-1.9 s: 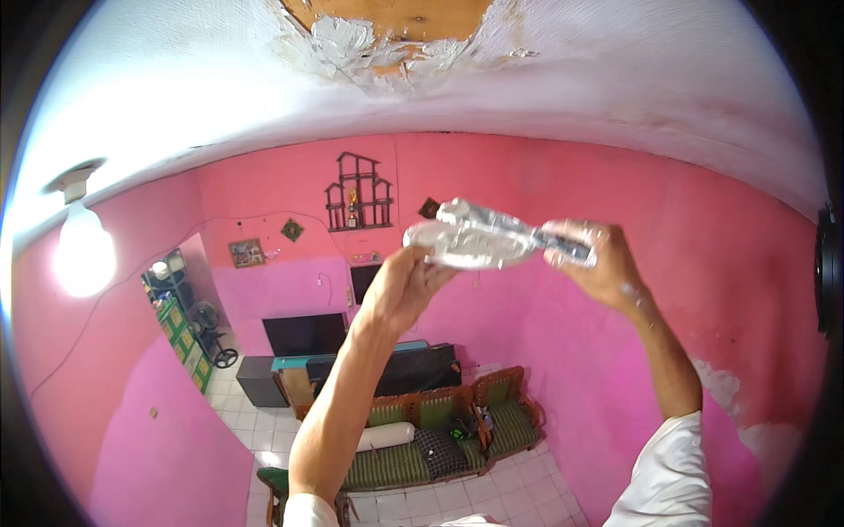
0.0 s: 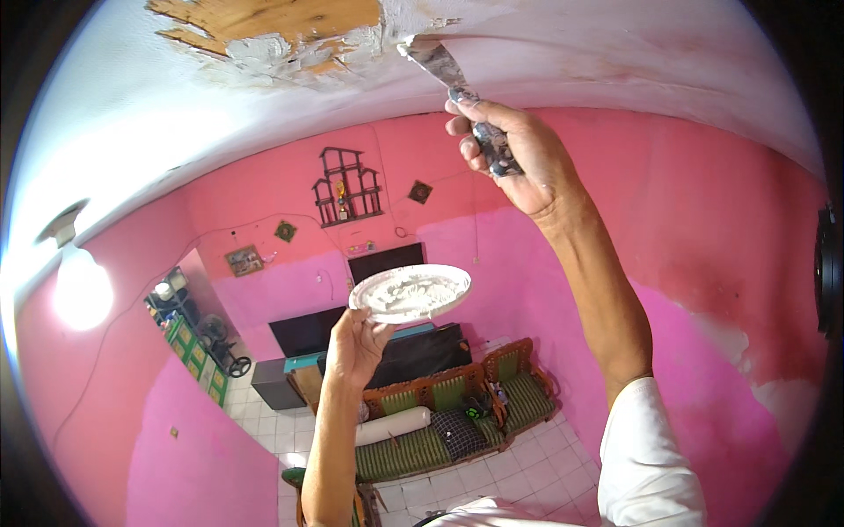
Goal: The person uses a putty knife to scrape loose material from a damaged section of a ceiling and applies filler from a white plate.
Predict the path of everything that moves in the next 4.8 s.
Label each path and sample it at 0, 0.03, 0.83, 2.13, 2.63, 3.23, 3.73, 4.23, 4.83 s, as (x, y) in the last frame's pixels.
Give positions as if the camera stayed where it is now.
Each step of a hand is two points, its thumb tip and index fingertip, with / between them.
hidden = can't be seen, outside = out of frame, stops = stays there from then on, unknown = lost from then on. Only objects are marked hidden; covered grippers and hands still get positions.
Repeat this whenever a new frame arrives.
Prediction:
white plate of filler: (410, 292) (410, 298) (419, 317) (412, 317) (411, 315) (432, 310) (416, 329) (415, 336) (410, 337)
metal putty knife: (463, 97) (463, 95) (496, 57) (438, 46) outside (449, 82) (458, 36) (478, 35) (430, 30)
left hand: (360, 306)/(378, 291) (361, 312)/(377, 298) (370, 335)/(384, 318) (365, 337)/(378, 319) (360, 332)/(379, 315) (376, 329)/(396, 311) (366, 355)/(380, 337) (357, 359)/(378, 345) (356, 362)/(374, 345)
right hand: (468, 98)/(452, 111) (469, 94)/(453, 107) (536, 66)/(501, 78) (447, 43)/(439, 52) outside (464, 90)/(442, 100) (474, 38)/(455, 53) (506, 41)/(470, 61) (442, 37)/(420, 58)

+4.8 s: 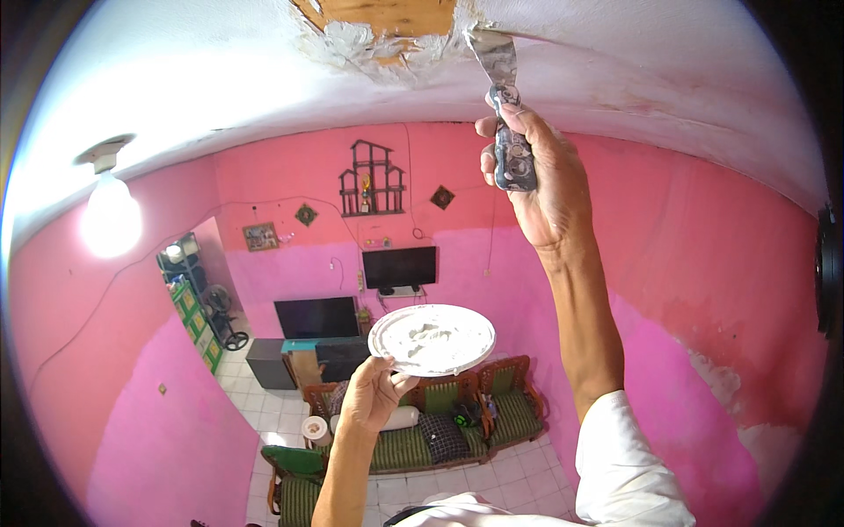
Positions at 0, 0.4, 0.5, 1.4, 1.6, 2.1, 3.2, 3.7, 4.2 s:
white plate of filler: (433, 340) (433, 342) (431, 342) (428, 341) (433, 342) (436, 336) (413, 333) stops
metal putty knife: (505, 99) (546, 130) (526, 136) (520, 116) (550, 120) (548, 263) (499, 342) (514, 338) (509, 336)
left hand: (383, 356)/(399, 343) (382, 356)/(400, 345) (380, 356)/(398, 345) (380, 355)/(397, 344) (386, 354)/(401, 342) (396, 357)/(409, 343) (403, 357)/(404, 346) (403, 362)/(402, 350) (408, 365)/(402, 351)
right hand: (514, 109)/(492, 120) (563, 150)/(532, 140) (543, 154)/(519, 146) (537, 126)/(512, 124) (584, 136)/(539, 125) (555, 299)/(541, 274) (530, 359)/(514, 339) (525, 357)/(525, 340) (521, 348)/(517, 345)

